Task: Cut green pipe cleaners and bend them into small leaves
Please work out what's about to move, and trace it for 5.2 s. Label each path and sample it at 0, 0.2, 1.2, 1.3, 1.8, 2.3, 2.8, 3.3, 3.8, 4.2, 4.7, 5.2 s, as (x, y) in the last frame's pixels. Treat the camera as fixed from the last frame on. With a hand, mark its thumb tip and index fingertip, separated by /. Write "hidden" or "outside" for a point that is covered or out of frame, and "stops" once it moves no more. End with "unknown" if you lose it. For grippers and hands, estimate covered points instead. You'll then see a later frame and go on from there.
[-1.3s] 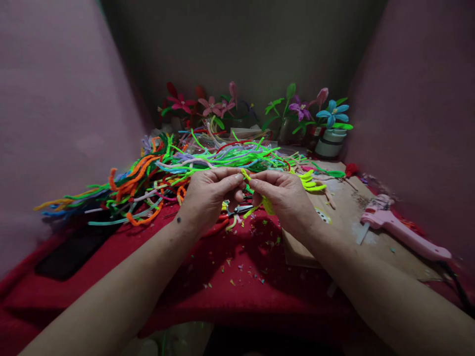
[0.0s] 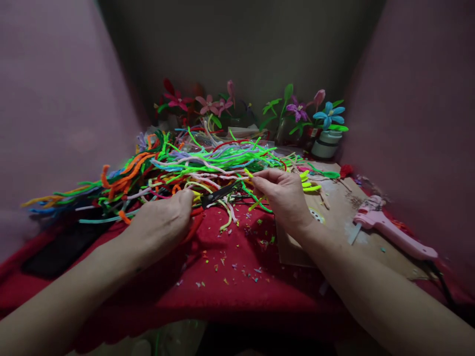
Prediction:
neon yellow-green pipe cleaner leaf: (250, 176) (247, 177) (246, 186) (245, 185) (243, 185) (250, 174) (236, 184) (237, 185) (241, 189) (242, 190) (241, 187) (244, 189)
red and yellow handled scissors: (206, 202) (206, 197) (208, 199) (208, 198) (208, 200) (210, 207) (238, 211) stops
left hand: (183, 212)/(185, 215) (185, 206)/(186, 209) (182, 202)/(187, 207) (180, 203)/(186, 208) (184, 209)/(191, 208) (198, 216)/(195, 219) (244, 193)/(236, 202) (246, 188)/(247, 187) (248, 195)/(244, 204) (250, 197)/(244, 202) (247, 193)/(240, 203) (243, 198)/(243, 203)
right hand: (252, 179)/(249, 183) (251, 182)/(247, 187) (248, 186)/(244, 191) (248, 186)/(244, 191) (247, 187)/(245, 193) (254, 178)/(250, 181) (245, 186)/(238, 192) (233, 201)/(223, 212) (245, 177)/(244, 180) (249, 176)/(248, 185) (246, 191)/(243, 179) (250, 193)/(245, 181)

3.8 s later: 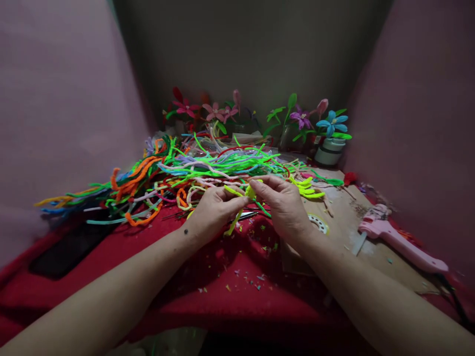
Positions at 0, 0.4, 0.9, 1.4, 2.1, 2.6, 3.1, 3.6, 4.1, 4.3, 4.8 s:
left hand: (253, 201)/(249, 209) (255, 202)/(249, 207) (252, 198)/(245, 208) (248, 203)/(248, 209) (251, 200)/(244, 210) (250, 201)/(245, 210) (250, 202)/(242, 209) (245, 200)/(241, 207) (245, 192)/(237, 198) (243, 192)/(235, 200) (243, 198)/(239, 207)
right hand: (251, 183)/(249, 186) (254, 182)/(253, 191) (250, 197)/(248, 185) (255, 199)/(249, 187) (251, 186)/(255, 198) (246, 192)/(248, 201) (251, 183)/(252, 198) (243, 194)/(246, 200) (243, 197)/(244, 197) (242, 201)/(241, 201) (245, 200)/(246, 204)

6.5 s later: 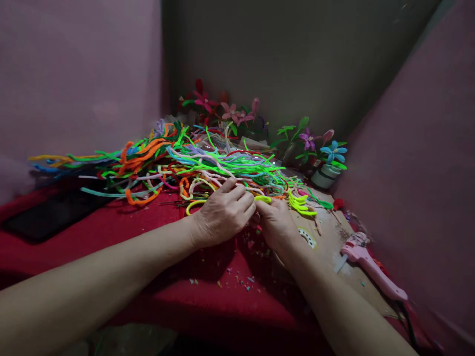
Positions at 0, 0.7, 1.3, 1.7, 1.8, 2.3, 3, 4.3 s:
neon yellow-green pipe cleaner leaf: (260, 200) (251, 203) (255, 200) (256, 197) (256, 197) (261, 199) (257, 195) hidden
left hand: (253, 208)/(247, 209) (247, 204)/(244, 217) (245, 206)/(235, 217) (248, 205)/(242, 217) (249, 204)/(244, 215) (231, 214)/(231, 216) (246, 205)/(235, 215) (290, 192)/(288, 195)

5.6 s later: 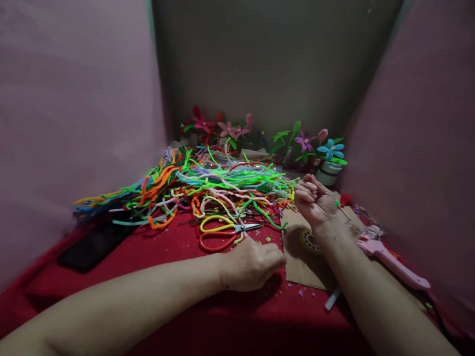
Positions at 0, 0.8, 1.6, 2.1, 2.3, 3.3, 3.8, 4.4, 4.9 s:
left hand: (277, 265)/(278, 266) (262, 236)/(266, 243) (187, 211)/(191, 215) (183, 210)/(187, 214) (182, 200)/(187, 206) (208, 199)/(208, 204) (202, 206)/(201, 209) (212, 185)/(216, 185) (223, 189)/(219, 192)
right hand: (309, 176)/(310, 186) (278, 201)/(274, 205) (235, 278)/(248, 247) (199, 323)/(209, 275) outside (247, 220)/(241, 224) (242, 227)/(236, 230) (243, 232)/(241, 237) (242, 232)/(239, 237)

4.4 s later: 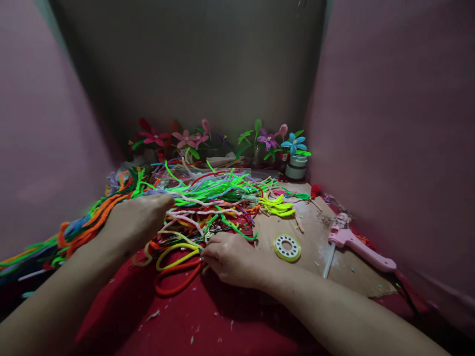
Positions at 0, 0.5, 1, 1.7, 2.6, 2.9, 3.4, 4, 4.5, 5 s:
lavender pipe cleaner: hidden hidden hidden hidden (191, 188) (194, 182) (164, 159) (185, 170) (197, 205) (200, 207)
left hand: (165, 212)/(172, 209) (183, 211)/(182, 214) (180, 212)/(182, 212) (201, 191)/(200, 187) (203, 199)/(203, 192) (198, 186)/(198, 181) (170, 170)/(176, 174) (178, 175)/(183, 174) (198, 206)/(200, 207) (196, 210)/(197, 216)
right hand: (208, 260)/(207, 266) (207, 260)/(206, 266) (206, 259)/(203, 266) (206, 258)/(203, 267) (204, 219)/(197, 218) (207, 218)/(202, 204) (208, 220)/(203, 211) (208, 222)/(205, 223) (210, 226)/(200, 226) (210, 212)/(203, 204)

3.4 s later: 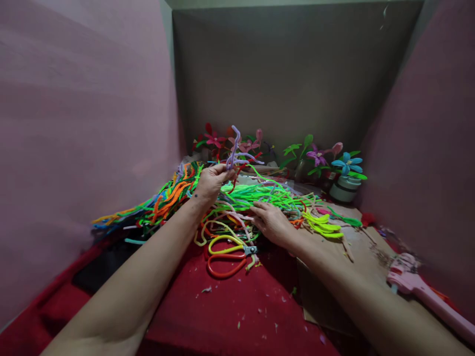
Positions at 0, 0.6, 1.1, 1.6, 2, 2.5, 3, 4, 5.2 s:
lavender pipe cleaner: (232, 158) (247, 171) (247, 203) (250, 206) (246, 186) (250, 204) (266, 198) (279, 208) (277, 225)
left hand: (237, 168)/(236, 172) (242, 174)/(243, 174) (248, 204)/(248, 205) (248, 207)/(246, 213) (241, 189)/(239, 196) (243, 214)/(242, 221) (239, 206)/(243, 208) (252, 210)/(243, 220) (283, 228)/(280, 239)
right hand: (253, 219)/(248, 210) (254, 221)/(249, 221) (257, 225)/(247, 222) (258, 212)/(251, 204) (256, 205)/(251, 205) (260, 188)/(259, 183) (296, 178)/(301, 171) (337, 195)/(346, 190) (302, 201)/(310, 203)

